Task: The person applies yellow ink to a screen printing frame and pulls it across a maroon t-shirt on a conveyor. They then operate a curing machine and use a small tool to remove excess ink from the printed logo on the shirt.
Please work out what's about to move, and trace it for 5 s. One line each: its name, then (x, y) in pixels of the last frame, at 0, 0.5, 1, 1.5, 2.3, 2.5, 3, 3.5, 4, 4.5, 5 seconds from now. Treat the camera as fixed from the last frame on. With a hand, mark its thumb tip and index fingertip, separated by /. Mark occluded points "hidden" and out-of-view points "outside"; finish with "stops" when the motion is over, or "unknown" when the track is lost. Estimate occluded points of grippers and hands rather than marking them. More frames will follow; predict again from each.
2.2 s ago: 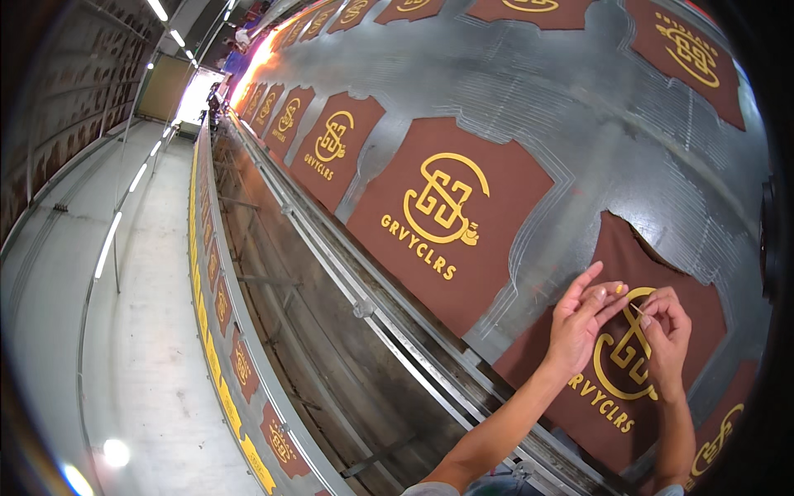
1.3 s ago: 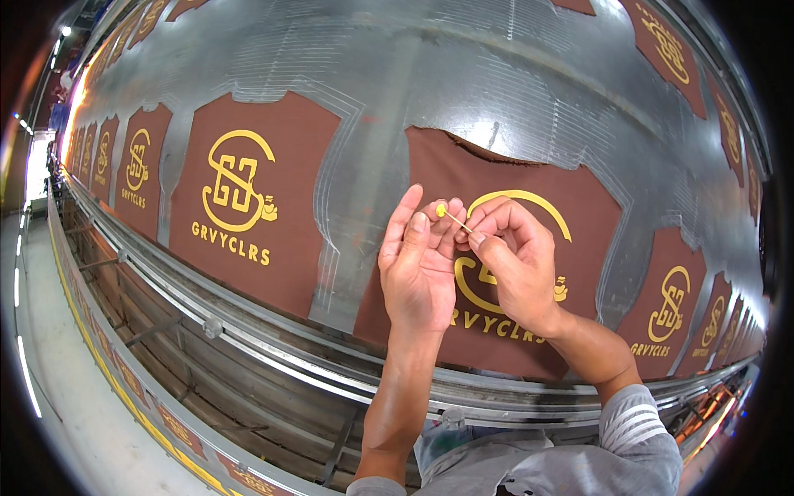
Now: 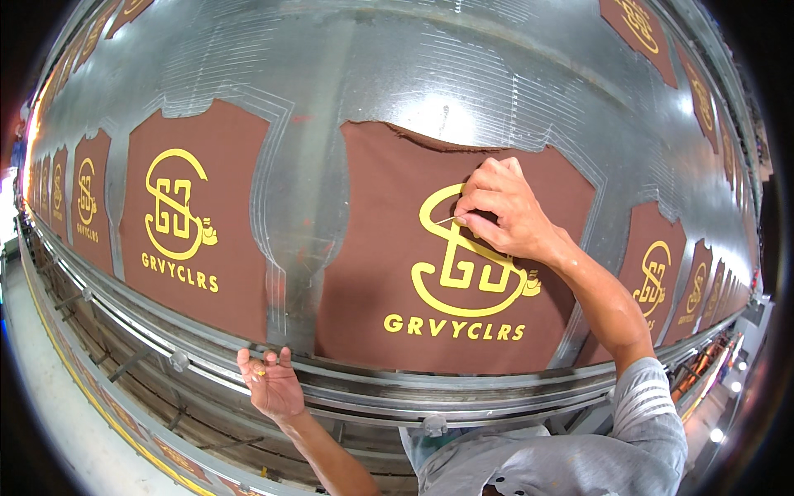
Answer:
thin wooden toothpick: (447, 219) (447, 221) (446, 220) (447, 221) (448, 219) (446, 221) (448, 270) (434, 264) (452, 238) (443, 213) (442, 215)
right hand: (468, 214)/(469, 215) (468, 217)/(468, 214) (467, 214)/(468, 214) (468, 216)/(470, 217) (468, 217)/(470, 217) (469, 218)/(467, 217) (464, 275)/(466, 274) (451, 277)/(455, 275) (469, 245)/(470, 243) (463, 217)/(461, 214) (464, 217)/(460, 214)

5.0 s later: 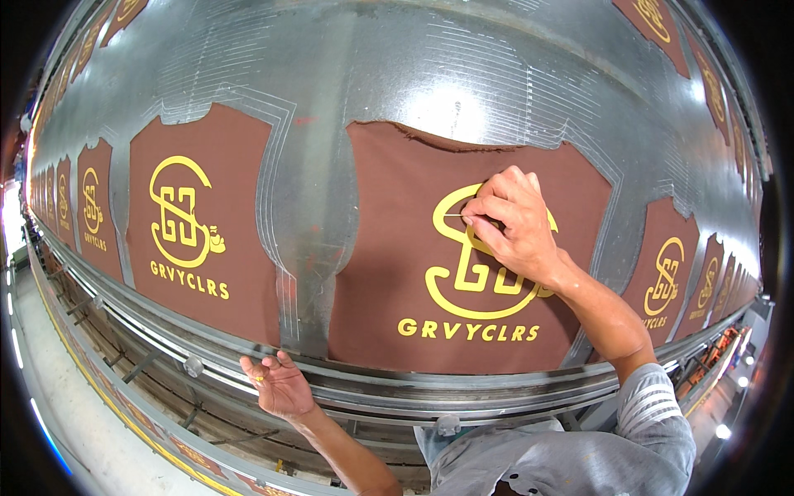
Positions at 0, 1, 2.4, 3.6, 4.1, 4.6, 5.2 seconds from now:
thin wooden toothpick: (455, 216) (455, 216) (430, 269) (454, 217) stops
left hand: (261, 383)/(242, 356) (278, 363)/(264, 337) (391, 275)/(392, 251) (248, 408)/(235, 385) stops
right hand: (478, 218)/(474, 215) (478, 219)/(476, 218) (457, 274)/(457, 272) (476, 220)/(475, 218) stops

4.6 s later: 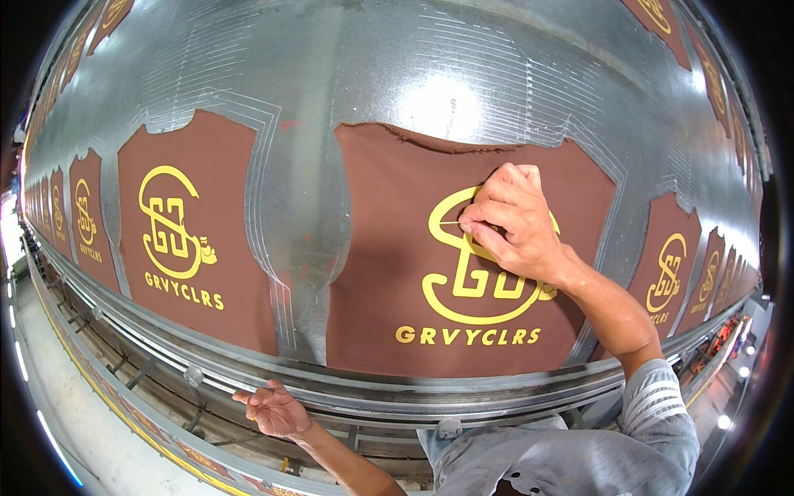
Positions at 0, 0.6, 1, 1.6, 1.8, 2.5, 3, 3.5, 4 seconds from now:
thin wooden toothpick: (452, 222) (451, 224) (450, 224) (452, 224) (451, 222) (451, 224) (453, 224) (473, 283) (448, 302)
left hand: (250, 415)/(234, 393) (250, 414)/(234, 391) (250, 414)/(234, 393) (251, 415)/(233, 392) (252, 416)/(233, 392) (253, 415)/(233, 392) (252, 414)/(234, 390) (366, 326)/(368, 291) (398, 298)/(402, 270)
right hand: (477, 224)/(475, 224) (476, 225)/(474, 225) (474, 225)/(472, 225) (477, 225)/(475, 225) (476, 225)/(474, 223) (474, 225)/(475, 224) (480, 222)/(479, 223) (492, 288)/(493, 289) (464, 316)/(466, 313)

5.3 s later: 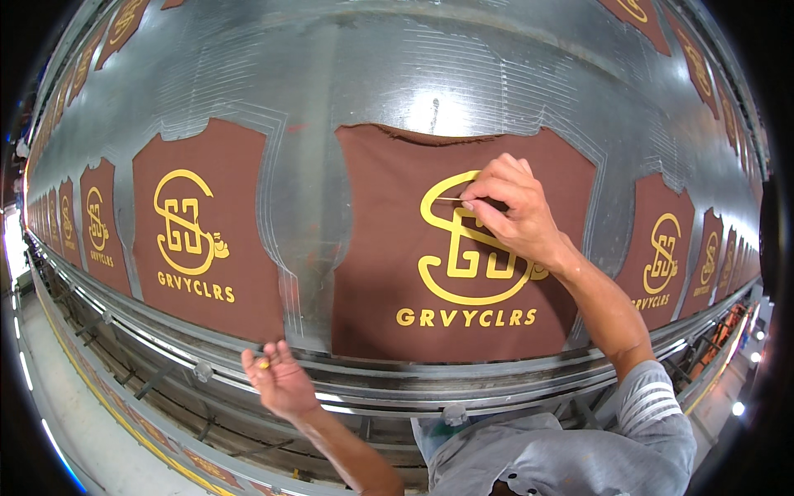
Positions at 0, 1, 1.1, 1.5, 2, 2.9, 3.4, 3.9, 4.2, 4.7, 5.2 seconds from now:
left hand: (259, 369)/(244, 348) (246, 397)/(231, 376) stops

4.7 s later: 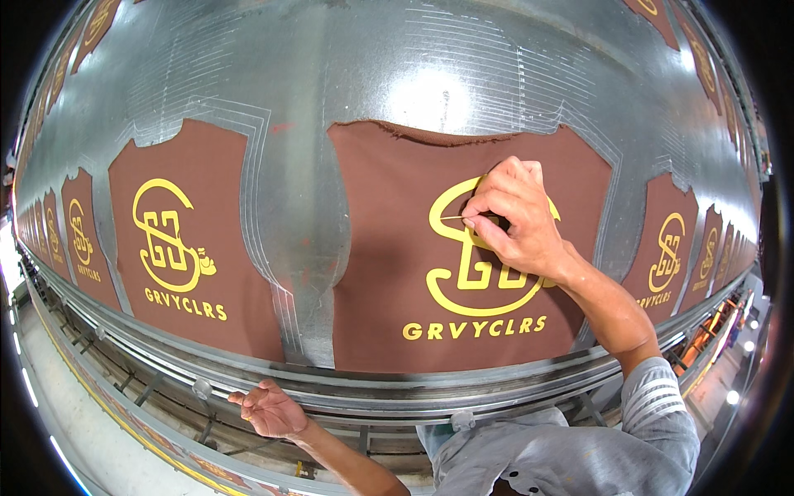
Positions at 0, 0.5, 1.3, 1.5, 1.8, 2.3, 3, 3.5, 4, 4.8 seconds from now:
thin wooden toothpick: (453, 217) (452, 218) (453, 217) (452, 217) (453, 218) (478, 207) (429, 309) (430, 309) (430, 306) (451, 218)
left hand: (247, 418)/(227, 394) (246, 417)/(228, 395) (248, 418)/(228, 395) (248, 418)/(228, 395) (248, 418)/(228, 397) (265, 399)/(247, 370) (393, 308)/(391, 277) (397, 307)/(394, 279) (394, 301)/(392, 274) (245, 421)/(237, 416)
right hand: (478, 218)/(481, 217) (475, 218)/(478, 216) (473, 216)/(477, 216) (474, 216)/(478, 217) (475, 217)/(478, 216) (500, 218)/(502, 216) (449, 323)/(452, 322) (448, 322)/(452, 322) (446, 318)/(450, 319) (475, 211)/(477, 211)

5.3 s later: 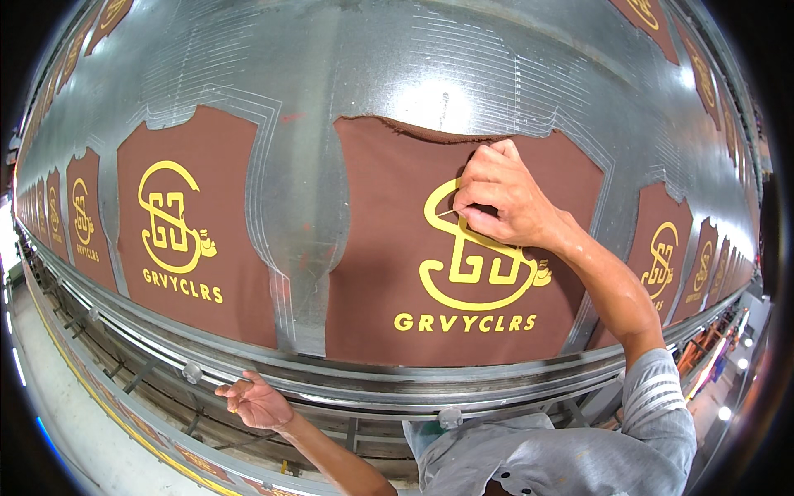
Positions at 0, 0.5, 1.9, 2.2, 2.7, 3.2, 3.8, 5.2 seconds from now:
left hand: (233, 410)/(228, 405) (232, 409)/(230, 407) (233, 406)/(214, 390) (233, 409)/(218, 395) (233, 409)/(221, 400) (232, 408)/(224, 403) (230, 402)/(224, 396) (280, 378)/(267, 352)

